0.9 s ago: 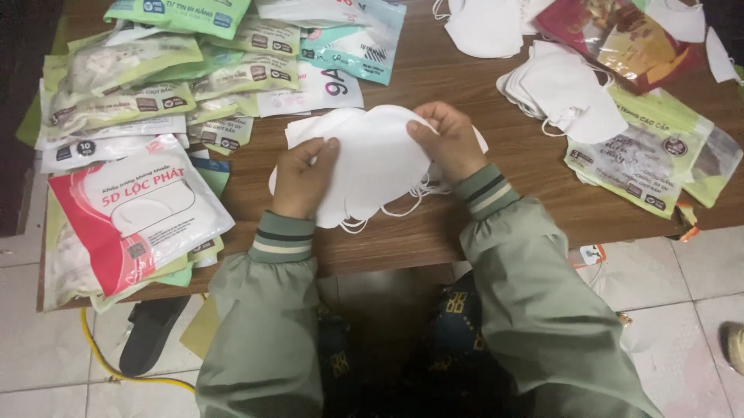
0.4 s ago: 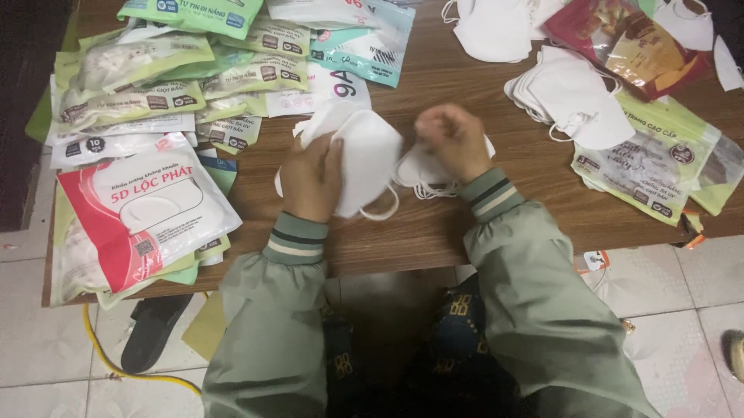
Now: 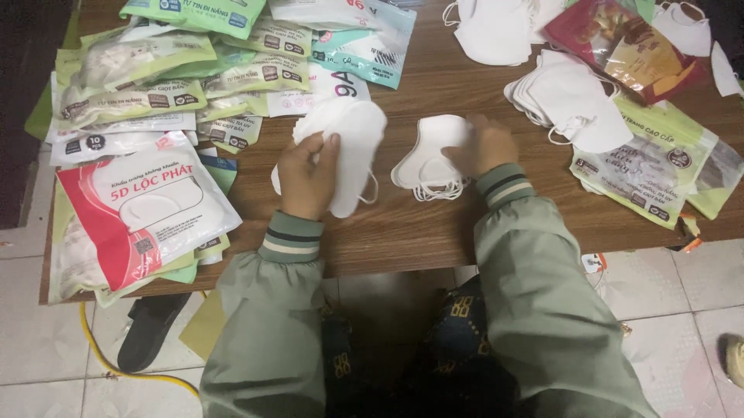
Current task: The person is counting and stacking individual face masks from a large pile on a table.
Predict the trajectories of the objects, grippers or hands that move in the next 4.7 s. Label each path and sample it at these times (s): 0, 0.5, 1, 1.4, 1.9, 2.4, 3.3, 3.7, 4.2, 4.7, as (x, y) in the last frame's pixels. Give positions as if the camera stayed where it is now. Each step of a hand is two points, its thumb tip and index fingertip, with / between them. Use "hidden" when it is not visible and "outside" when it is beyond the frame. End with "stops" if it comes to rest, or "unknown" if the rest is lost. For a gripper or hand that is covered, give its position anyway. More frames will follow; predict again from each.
bunch of white face masks: (349, 153) (346, 154) (358, 173) (352, 164) (358, 165) (352, 164) (356, 177) (363, 168) (361, 167) (353, 167)
white face mask: (435, 151) (436, 132) (391, 167) hidden hidden hidden hidden hidden hidden hidden
white face mask: hidden hidden hidden (431, 155) (431, 155) (434, 154) (385, 178) hidden hidden hidden
white face mask: hidden hidden hidden hidden hidden hidden hidden (434, 153) (436, 151) (413, 155)
left hand: (331, 138)/(332, 135) (333, 137)/(334, 133) (351, 154)/(354, 155) (347, 147)/(346, 145) (341, 147)/(344, 147) (336, 146)/(339, 146) (367, 154)/(369, 151) (350, 146)/(351, 146) (343, 146)/(346, 146) (352, 144)/(341, 172)
right hand: (450, 149)/(470, 121) (472, 109)/(474, 100) (411, 139)/(408, 134) (434, 131)/(444, 115) (439, 153)/(468, 112) (451, 132)/(456, 123) (398, 151)/(397, 138) (445, 151)/(467, 118) (460, 139)/(469, 117) (434, 132)/(435, 126)

